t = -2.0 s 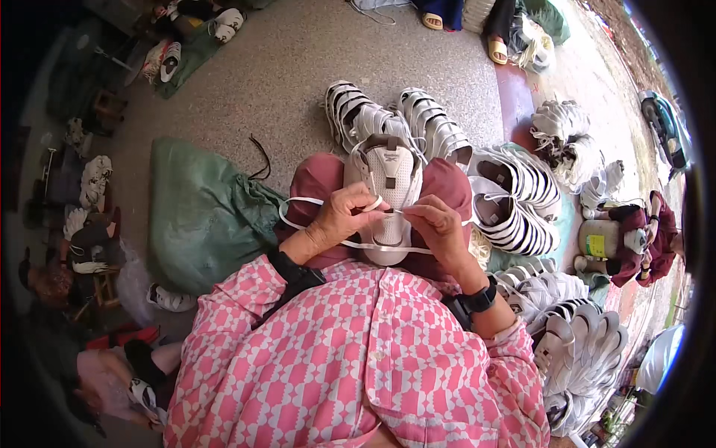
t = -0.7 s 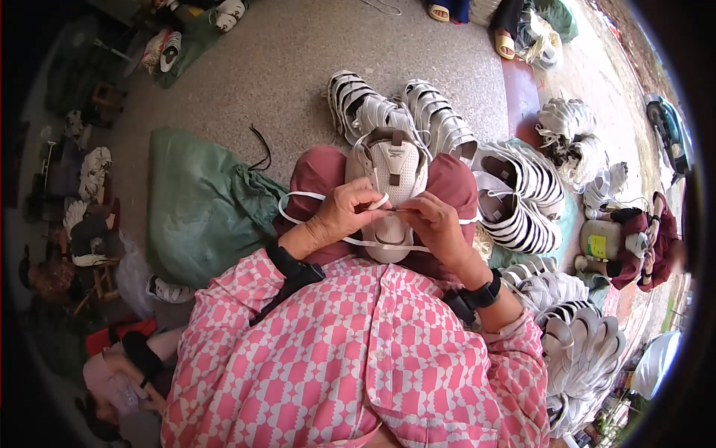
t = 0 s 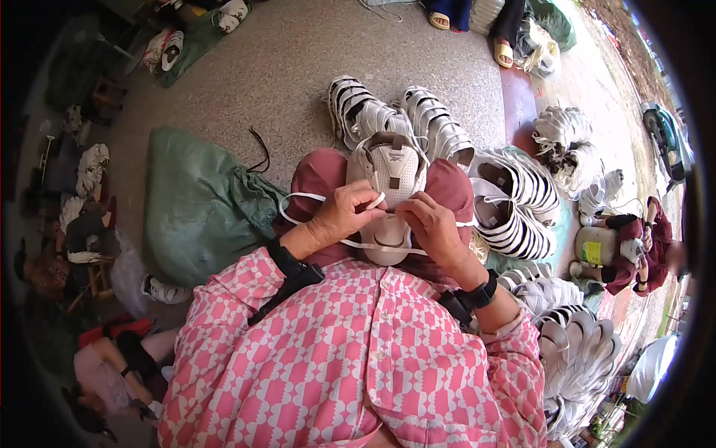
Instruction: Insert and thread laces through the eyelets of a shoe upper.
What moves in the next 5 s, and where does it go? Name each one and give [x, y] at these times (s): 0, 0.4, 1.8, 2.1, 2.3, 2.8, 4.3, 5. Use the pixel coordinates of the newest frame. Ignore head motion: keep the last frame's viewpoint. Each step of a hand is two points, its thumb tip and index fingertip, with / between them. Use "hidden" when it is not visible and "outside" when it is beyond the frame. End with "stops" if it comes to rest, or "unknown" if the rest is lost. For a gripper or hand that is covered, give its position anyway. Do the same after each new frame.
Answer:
flat white shoelace: [386, 249] [386, 248] [387, 208] [388, 209] [386, 210] [389, 208] [397, 212] [405, 218]
left hand: [381, 215]/[378, 206] [381, 212]/[379, 204] [195, 193]/[199, 195] [169, 225]/[172, 224] [160, 254]/[154, 244] [241, 173]/[243, 156] [400, 204]/[401, 199] [403, 207]/[406, 205]
right hand: [405, 216]/[404, 210] [396, 216]/[394, 207] [588, 270]/[591, 260] [588, 270]/[584, 258] [567, 260]/[566, 254] [478, 195]/[478, 189] [412, 216]/[412, 200] [415, 215]/[421, 210]

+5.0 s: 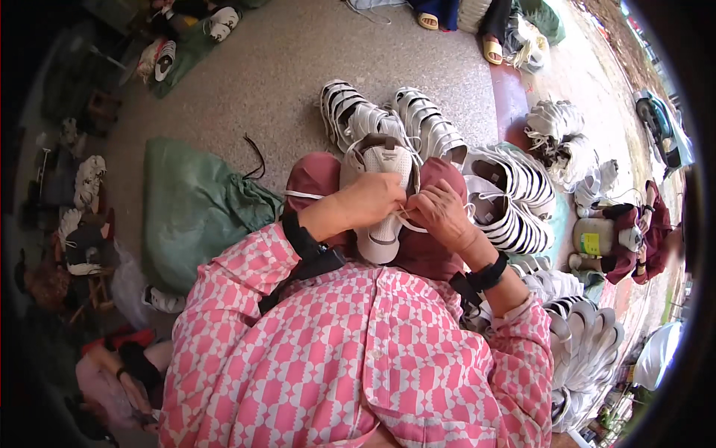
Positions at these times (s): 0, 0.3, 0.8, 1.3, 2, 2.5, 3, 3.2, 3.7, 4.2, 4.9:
flat white shoelace: [399, 217] [403, 225] [401, 217] [379, 212] stops
left hand: [396, 207]/[399, 204] [396, 212]/[400, 205] [397, 204]/[398, 200] [353, 202]/[358, 208] [368, 213]/[357, 214] [371, 208]/[366, 198] [371, 208]/[369, 193] [372, 212]/[364, 198] [377, 210]/[366, 200] [390, 195]/[393, 166] [374, 137]/[394, 145]
right hand: [409, 214]/[415, 208] [409, 214]/[418, 206] [406, 213]/[415, 206] [404, 217]/[400, 206] [400, 191]/[397, 187] [389, 202]/[386, 198] [384, 202]/[378, 198] [382, 204]/[377, 201] [400, 171]/[397, 170] [419, 123]/[417, 122] [394, 137]/[397, 135]

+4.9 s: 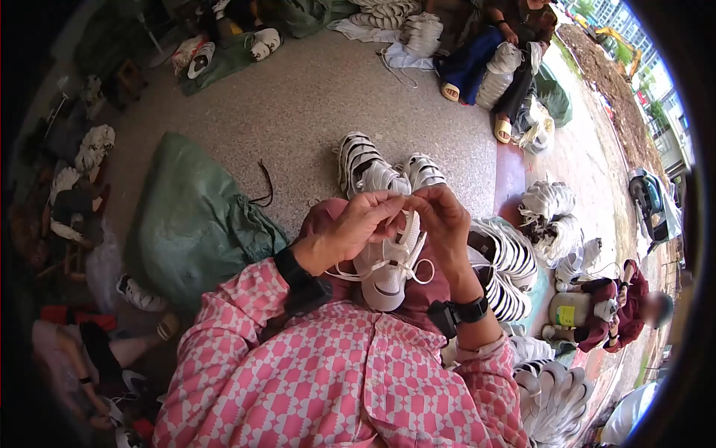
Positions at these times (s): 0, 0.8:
left hand: [400, 198]/[414, 208] [399, 213]/[403, 231]

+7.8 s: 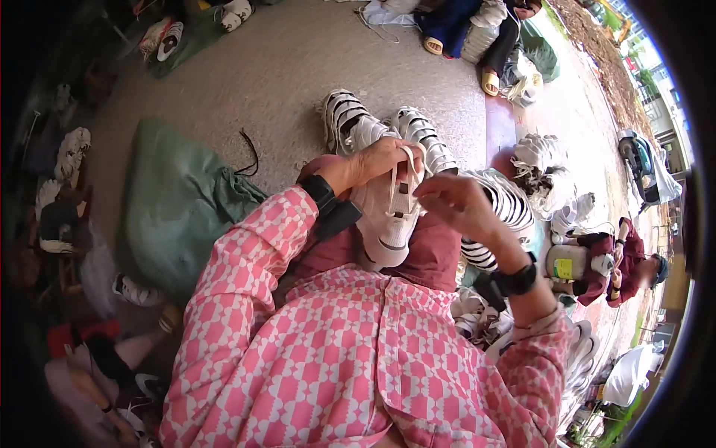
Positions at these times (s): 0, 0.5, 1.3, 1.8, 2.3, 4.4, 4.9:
flat white shoelace: [399, 196] [399, 189] [397, 185] [392, 182] [392, 187] hidden hidden
left hand: [415, 155]/[417, 169] [415, 153]/[417, 168] [406, 145]/[416, 156] [382, 218]/[387, 210] [374, 219]/[375, 214] [413, 212]/[417, 194] [394, 189]/[409, 164]
right hand: [432, 195]/[420, 190] [393, 224]/[394, 217] [394, 205]/[397, 202] [397, 189]/[395, 196] [390, 192]/[391, 200] unknown

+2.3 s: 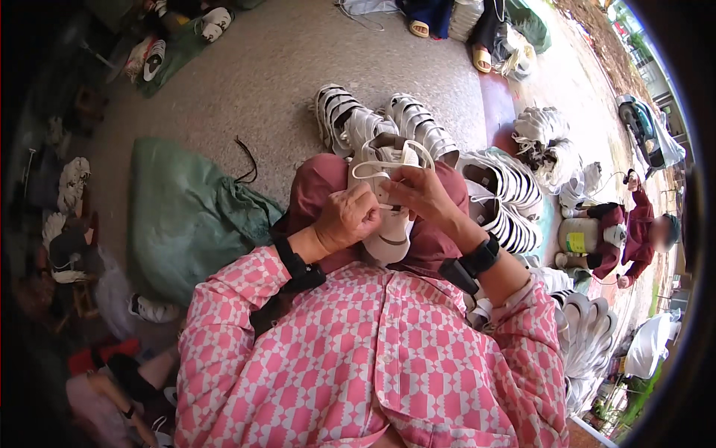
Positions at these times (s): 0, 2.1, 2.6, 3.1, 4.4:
flat white shoelace: [389, 179] hidden hidden [408, 185] [387, 206]
left hand: [374, 214]/[374, 209] [414, 202]/[418, 183] [390, 182]/[405, 153] [354, 145]/[369, 150] [367, 194]/[348, 203]

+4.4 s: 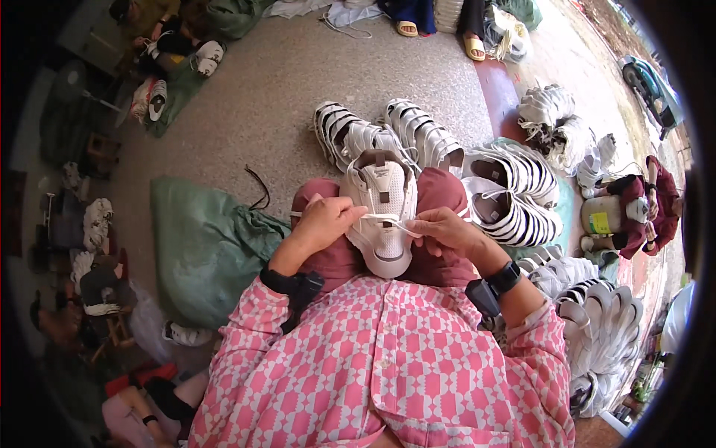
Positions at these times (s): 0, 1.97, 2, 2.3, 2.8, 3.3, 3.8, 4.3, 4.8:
flat white shoelace: [385, 218] [398, 224] [398, 224] [399, 223] [404, 223] [405, 222] [378, 211] [380, 217] [387, 221]
left hand: [363, 210]/[348, 220] [392, 212]/[398, 205] [392, 213]/[398, 206] [394, 215]/[399, 210] [395, 215]/[398, 210] [401, 216]/[399, 212] [189, 127]/[188, 131] [299, 183]/[293, 157] [370, 217]/[364, 204]
right hand: [408, 219]/[411, 238] [417, 222]/[414, 223] [418, 222]/[414, 223] [409, 219]/[408, 223] [413, 218]/[402, 193] [415, 219]/[417, 204] [411, 216]/[411, 199] [420, 212]/[421, 211] [413, 225]/[411, 231]

